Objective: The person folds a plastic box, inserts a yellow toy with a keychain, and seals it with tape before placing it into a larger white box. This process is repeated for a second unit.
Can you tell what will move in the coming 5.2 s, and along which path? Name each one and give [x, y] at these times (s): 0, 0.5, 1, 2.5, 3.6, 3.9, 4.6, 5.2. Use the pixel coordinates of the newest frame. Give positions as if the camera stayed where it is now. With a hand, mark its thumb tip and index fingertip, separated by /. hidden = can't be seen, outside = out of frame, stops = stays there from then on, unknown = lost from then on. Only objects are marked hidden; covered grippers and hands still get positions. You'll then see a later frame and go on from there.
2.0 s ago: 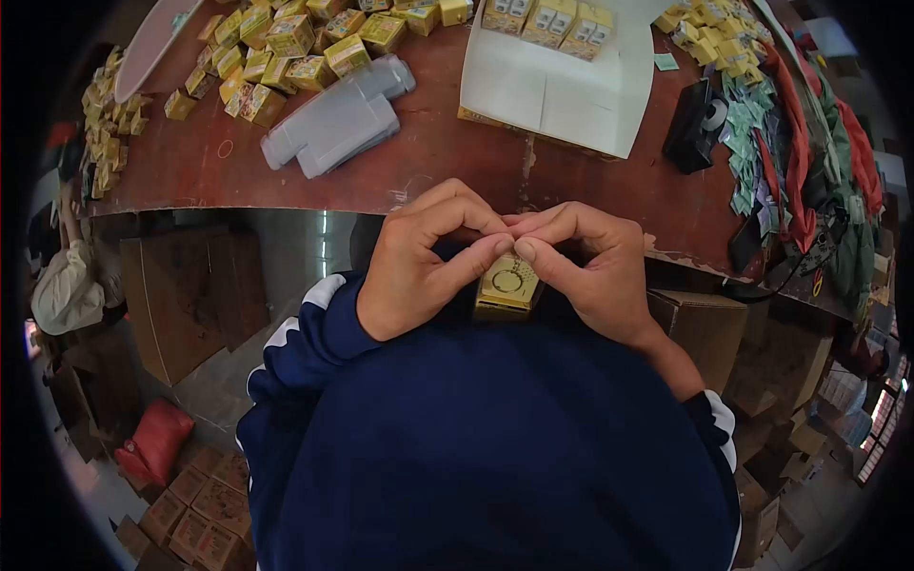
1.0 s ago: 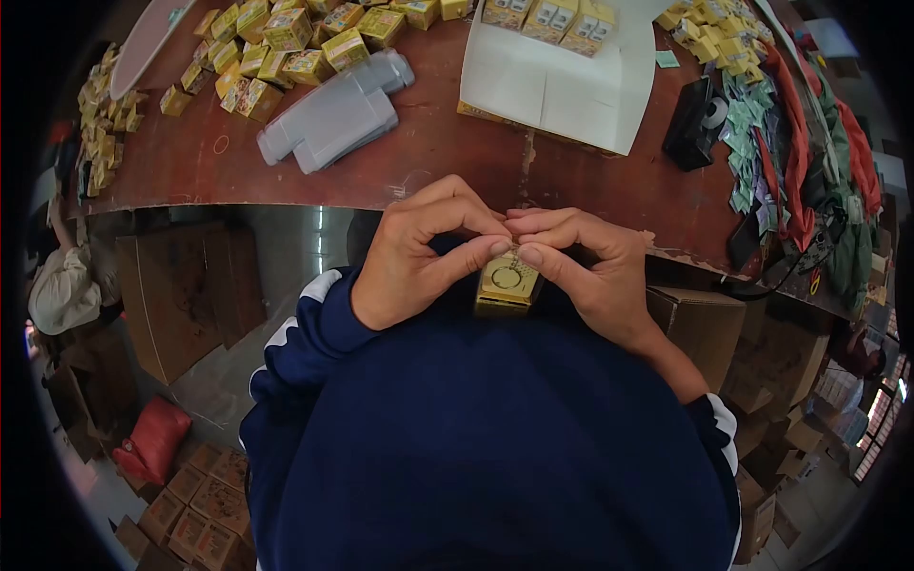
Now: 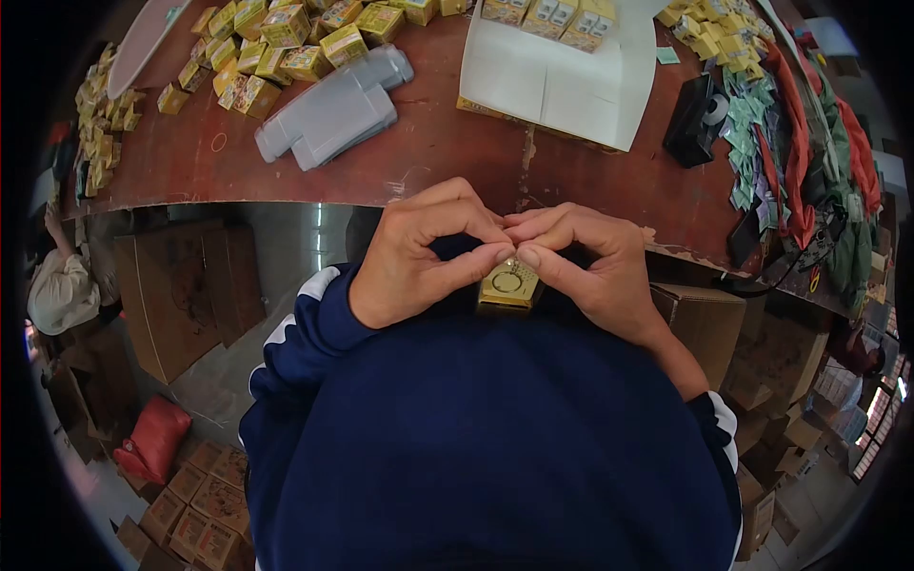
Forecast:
clear box packed with yellow keychain toy: [508, 280] [512, 277] [514, 270] [523, 214] [528, 165] [533, 187] [555, 124] [652, 22]
left hand: [499, 247]/[501, 238] [505, 245]/[503, 236] [502, 283]/[514, 253] [512, 213]/[508, 192] [519, 204]/[528, 177] [527, 196]/[525, 168] [568, 204]/[578, 206] [516, 159]/[546, 123]
right hand: [528, 249]/[526, 248] [531, 243]/[532, 237] [539, 276]/[535, 257] [696, 155]/[688, 159] [547, 181]/[595, 123] [549, 189]/[558, 165] [608, 149]/[585, 141] [661, 48]/[666, 3]

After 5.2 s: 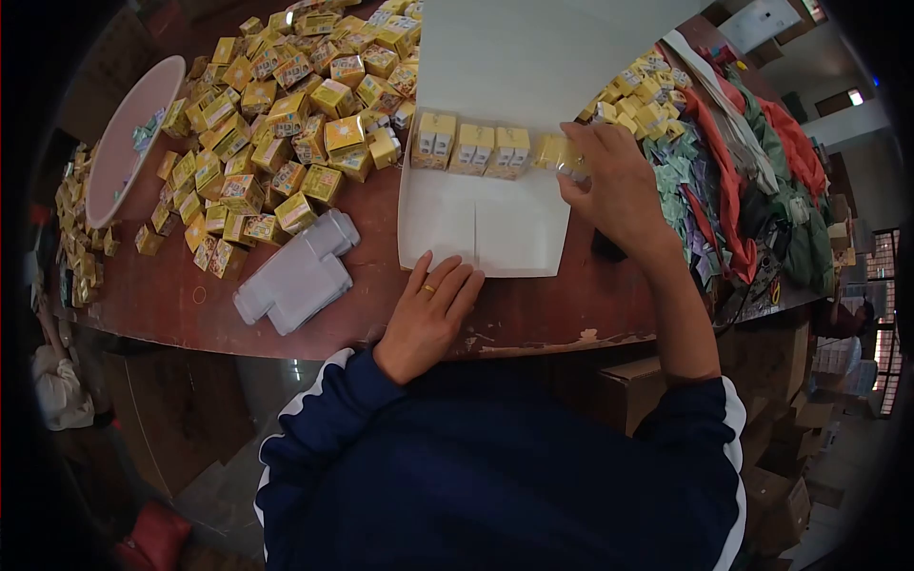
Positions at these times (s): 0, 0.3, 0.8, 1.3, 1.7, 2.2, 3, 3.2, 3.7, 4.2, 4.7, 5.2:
clear box packed with yellow keychain toy: [558, 156] [549, 149] [540, 159] stops
clear folding plastic box: hidden hidden hidden hidden [301, 274] [298, 264] [282, 308] [298, 318] [356, 351] [381, 347] [399, 344] [331, 348]
left hand: [457, 309]/[477, 274] [453, 304]/[476, 272] [458, 299]/[474, 275] [462, 298]/[476, 278] [292, 292]/[269, 263] [293, 284]/[267, 259] [272, 313]/[269, 303] [287, 337]/[278, 326] [370, 375]/[347, 333] [352, 363]/[343, 346] [357, 346]/[372, 334] [286, 394]/[306, 308]
right hand: [570, 175]/[571, 127] [558, 163]/[550, 120] [542, 172]/[539, 134] [539, 177]/[530, 125] [549, 242]/[550, 209] [440, 330]/[424, 309] [341, 302]/[317, 253] [357, 319]/[336, 281] [402, 381]/[364, 332] [475, 325]/[488, 260] [429, 287]/[420, 314] [356, 308]/[368, 334]

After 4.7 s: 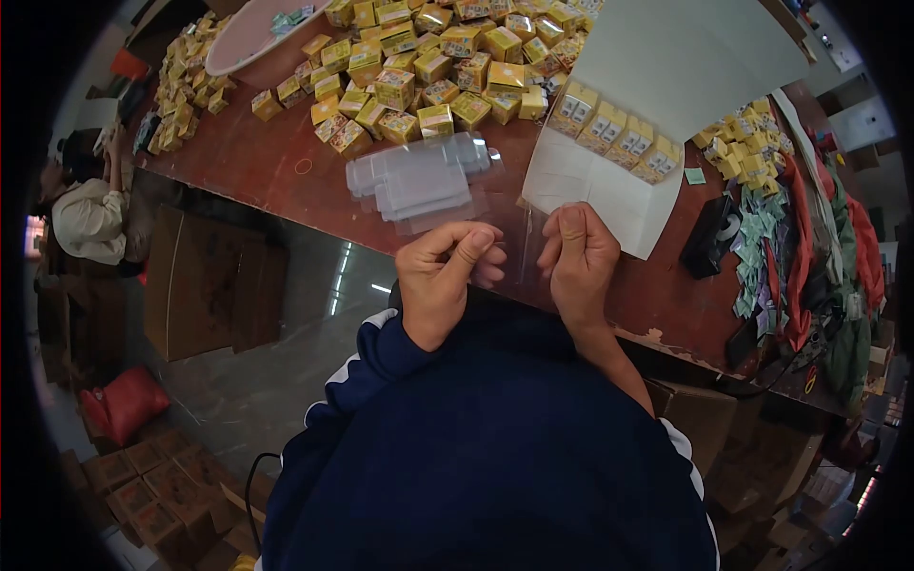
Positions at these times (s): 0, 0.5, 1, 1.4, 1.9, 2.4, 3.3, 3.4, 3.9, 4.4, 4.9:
clear folding plastic box: [517, 250] [456, 226] [379, 226] [378, 235] [443, 261] [488, 273] [491, 276] [497, 277] [516, 299] [511, 318] [505, 335]
small yellow printed carton: hidden hidden [462, 101] [463, 122] [517, 168] [551, 194] [493, 245] [499, 246] [518, 271] [513, 304] [504, 327]
left hand: [484, 232]/[495, 232] [405, 238]/[450, 181] [321, 232]/[364, 195] [345, 238]/[372, 184] [453, 276]/[445, 195] [491, 294]/[497, 222] [478, 264]/[489, 202] [480, 254]/[477, 191] [494, 270]/[503, 232] [500, 293]/[503, 281] [498, 323]/[499, 310]
right hand: [567, 205]/[546, 230] [497, 198]/[491, 231] [424, 120]/[447, 90] [497, 102]/[467, 113] [543, 182]/[527, 150] [555, 210]/[545, 146] [505, 253]/[502, 218] [509, 249]/[505, 210] [532, 276]/[531, 237] [532, 292]/[533, 287] [516, 323]/[525, 305]

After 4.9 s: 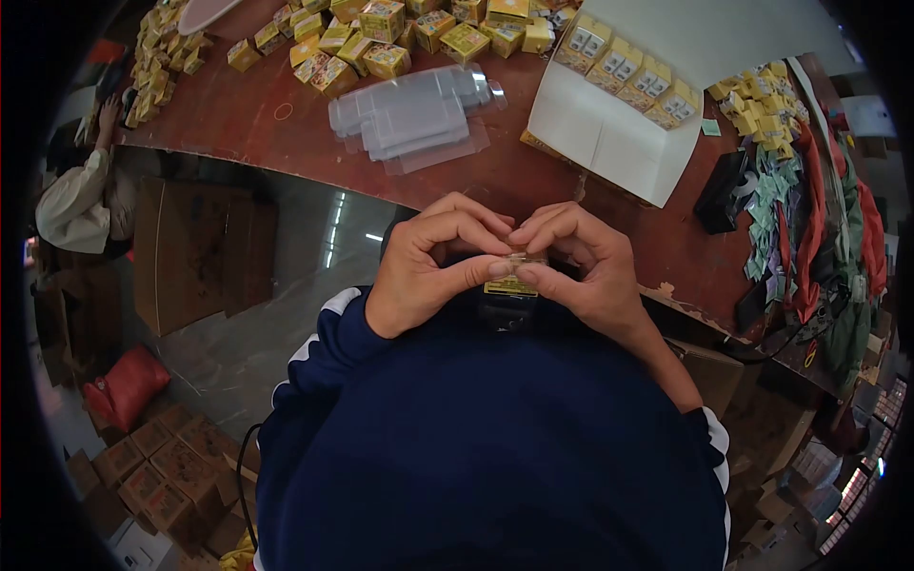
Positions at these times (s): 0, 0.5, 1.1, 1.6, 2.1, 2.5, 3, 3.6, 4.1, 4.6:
clear folding plastic box: [511, 285] [510, 286] [516, 276] [535, 228] [535, 218] [535, 227] [537, 225] [538, 178] [553, 181] [561, 196]
small yellow printed carton: [511, 277] [511, 279] [517, 262] [527, 205] [529, 194] [529, 205] [531, 204] [539, 173] [554, 178] [561, 193]
left hand: [505, 272]/[505, 257] [500, 253]/[507, 240] [503, 282]/[516, 252] [498, 216]/[498, 196] [502, 200]/[502, 182] [505, 207]/[504, 190] [508, 206]/[510, 187] [522, 198]/[524, 171] [543, 219]/[559, 198] [550, 230]/[557, 220]
right hand: [525, 272]/[536, 251] [524, 259]/[530, 252] [536, 272]/[539, 260] [772, 220]/[768, 213] [734, 212]/[731, 214] [742, 225]/[741, 228] [723, 218]/[717, 223] [746, 231]/[744, 236] [589, 216]/[609, 144] [579, 218]/[579, 161]

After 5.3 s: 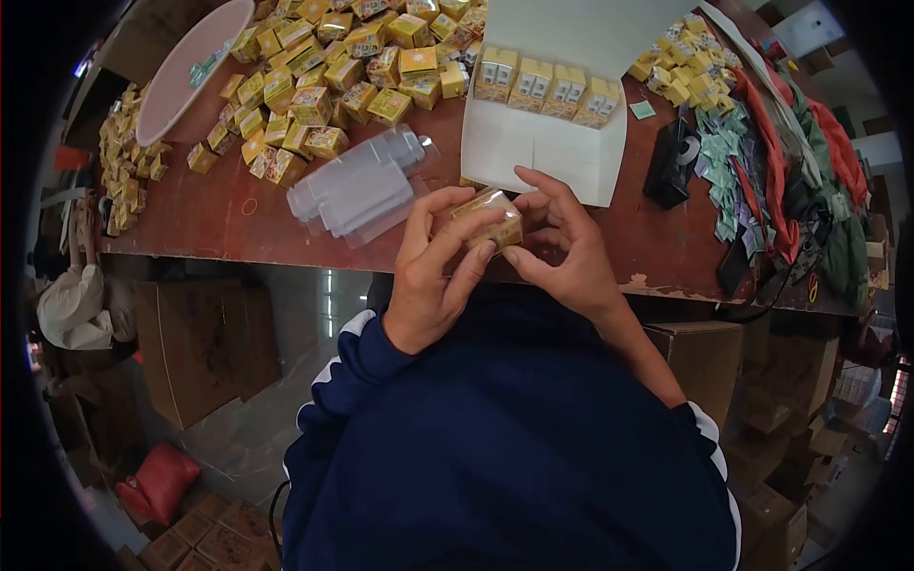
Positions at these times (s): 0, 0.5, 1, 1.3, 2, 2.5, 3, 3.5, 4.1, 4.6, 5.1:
clear folding plastic box: [488, 224] [509, 241] [494, 206] [494, 201] [486, 189] [464, 279] [463, 263] [475, 318] [476, 297] [538, 336] [489, 266]
small yellow printed carton: [488, 221] [496, 220] [489, 222] [490, 217] [478, 214] [466, 303] [469, 285] [482, 335] [488, 314] [518, 325] [494, 281]
yellow keychain toy with white keys: hidden hidden hidden [675, 79] [712, 80] [640, 134] [626, 142] [549, 298] [509, 220] [502, 219] [542, 154]
left hand: [484, 245]/[494, 212] [449, 198]/[490, 194] [504, 262]/[487, 179] [504, 250]/[487, 186] [496, 243]/[471, 174] [419, 262]/[490, 238] [438, 290]/[463, 245] [425, 317]/[507, 272] [440, 332]/[495, 265] [507, 365]/[515, 264] [488, 325]/[496, 228]
right hand: [512, 246]/[520, 172] [499, 260]/[515, 175] [644, 114]/[641, 104] [668, 79]/[669, 73] [722, 91]/[715, 70] [657, 162]/[630, 99] [650, 168]/[631, 106] [591, 278]/[530, 267] [543, 253]/[525, 193] [559, 247]/[535, 179] [569, 187]/[571, 111]

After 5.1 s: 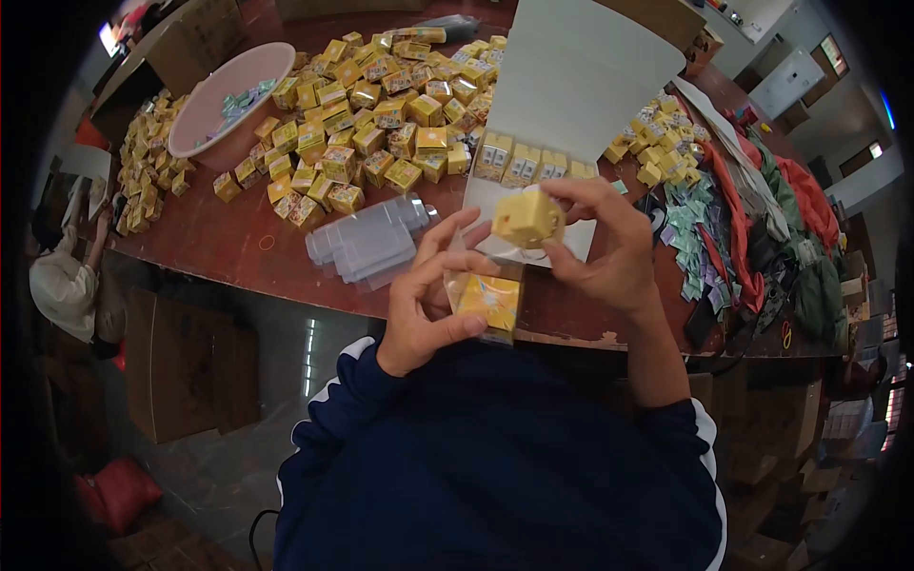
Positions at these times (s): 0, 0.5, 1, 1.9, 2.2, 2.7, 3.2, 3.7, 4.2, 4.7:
clear folding plastic box: [486, 295] [497, 289] [497, 299] [494, 356] [493, 359] [493, 364] [494, 363] [495, 367] [502, 358] [506, 337]
small yellow printed carton: [488, 307] [497, 304] [494, 328] [491, 372] [490, 376] [490, 380] [493, 380] [493, 381] [499, 373] [504, 354]
yellow keychain toy with white keys: [527, 218] [513, 245] [495, 284] [496, 347] [495, 349] [495, 355] [495, 357] [495, 363] [504, 348] [507, 327]
left hand: [484, 337]/[492, 270] [502, 312]/[480, 256] [497, 320]/[469, 243] [491, 346]/[492, 332] [489, 346]/[487, 332] [490, 350]/[485, 338] [489, 341]/[491, 333] [488, 363]/[489, 349] [494, 357]/[499, 340] [493, 342]/[494, 325]
right hand: [545, 243]/[548, 187] [527, 260]/[532, 215] [523, 307]/[526, 241] [500, 350]/[511, 327] [504, 348]/[511, 331] [509, 354]/[519, 340] [505, 342]/[509, 337] [510, 358]/[513, 355] [522, 357]/[521, 339] [650, 244]/[645, 250]

